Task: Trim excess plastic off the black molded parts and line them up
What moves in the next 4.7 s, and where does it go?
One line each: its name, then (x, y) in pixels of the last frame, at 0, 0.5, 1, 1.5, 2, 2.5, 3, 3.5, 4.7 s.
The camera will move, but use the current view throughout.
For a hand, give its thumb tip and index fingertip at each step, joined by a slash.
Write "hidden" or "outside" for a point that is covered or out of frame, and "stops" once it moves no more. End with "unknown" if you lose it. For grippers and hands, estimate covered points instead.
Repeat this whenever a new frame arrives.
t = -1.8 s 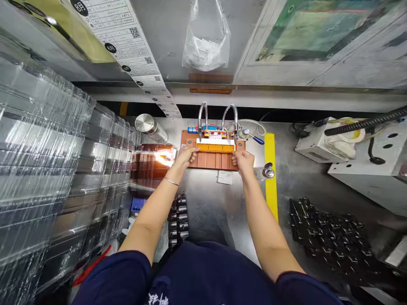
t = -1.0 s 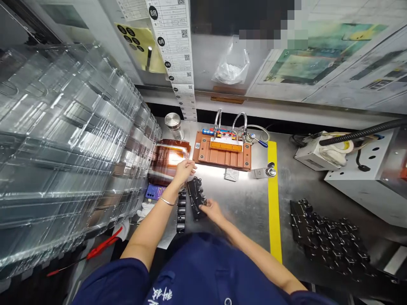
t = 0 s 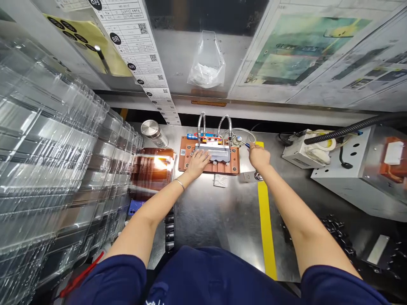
black molded plastic part: (214, 155) (213, 155) (207, 191) hidden outside outside outside outside hidden
orange film strip: hidden hidden hidden hidden hidden (148, 184) (152, 191) (169, 186) (225, 199)
left hand: (206, 160)/(212, 157) (200, 156)/(194, 150) (189, 207)/(197, 200) unknown
right hand: (249, 148)/(250, 144) (232, 156)/(235, 149) (207, 210)/(203, 199) (157, 195)/(156, 179) (154, 193)/(153, 185) (150, 195)/(151, 184) (151, 197)/(153, 200) (184, 175)/(189, 178) (230, 217)/(224, 218)

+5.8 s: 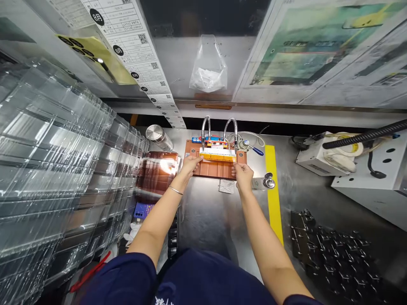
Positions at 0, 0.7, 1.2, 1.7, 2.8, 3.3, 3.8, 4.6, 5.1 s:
black molded plastic part: (172, 237) (172, 237) (172, 237) (172, 237) (173, 229) (183, 218) (200, 203) (217, 158) (217, 159)
right hand: (232, 162)/(234, 166) (233, 160)/(236, 164) (233, 160)/(236, 164) (234, 161)/(236, 164) (169, 239)/(183, 212) (182, 234)/(192, 212) (202, 213)/(203, 205) (252, 158)/(255, 151) (256, 151)/(257, 146)

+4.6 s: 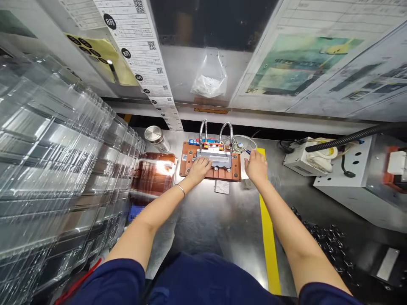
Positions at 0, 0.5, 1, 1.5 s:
black molded plastic part: (214, 160) (214, 161) (216, 207) (193, 283)
left hand: (206, 166)/(212, 163) (207, 165)/(206, 159) (196, 206)/(196, 197) (161, 262)/(169, 254)
right hand: (245, 160)/(248, 153) (249, 154)/(250, 149) (233, 203)/(230, 190) (201, 272)/(195, 243)

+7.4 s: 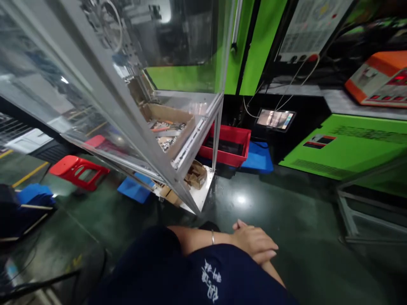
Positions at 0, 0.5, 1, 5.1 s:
left hand: (276, 260)/(278, 253) (257, 177)/(259, 177) (238, 145)/(239, 144) (222, 151)/(220, 150)

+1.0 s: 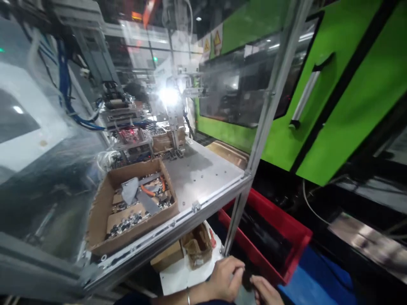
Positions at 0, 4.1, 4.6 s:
left hand: (241, 271)/(245, 269) (228, 246)/(226, 242) (229, 248)/(225, 243)
right hand: (254, 268)/(254, 277) (131, 201)/(127, 198) (130, 199)/(126, 196)

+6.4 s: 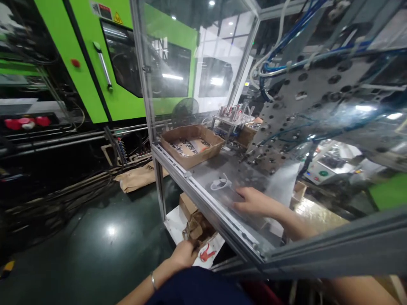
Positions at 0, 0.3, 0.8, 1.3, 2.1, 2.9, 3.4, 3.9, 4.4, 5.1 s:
crumpled gray cloth: (221, 185) (221, 185) (205, 140) (190, 148) (190, 148) (190, 148) (190, 148) hidden hidden hidden
flat metal strip: (234, 195) (231, 196) (226, 197) (221, 198) (222, 194) (285, 214) (187, 287) (88, 237) (102, 185) (134, 148)
left hand: (196, 250)/(199, 250) (197, 256)/(198, 256) (196, 260)/(197, 259) (196, 262)/(199, 260) (197, 267)/(200, 267) (190, 272)/(194, 271) (177, 255)/(184, 245) (96, 196)/(107, 198) (100, 168)/(108, 172) (136, 139)/(139, 143)
right hand: (234, 204)/(235, 203) (225, 201)/(226, 181) (212, 157)/(207, 149) (232, 215)/(231, 201) (228, 206)/(226, 197) (302, 241)/(304, 247) (184, 296)/outside (72, 231)/(90, 229) (94, 179)/(97, 184) (129, 142)/(132, 147)

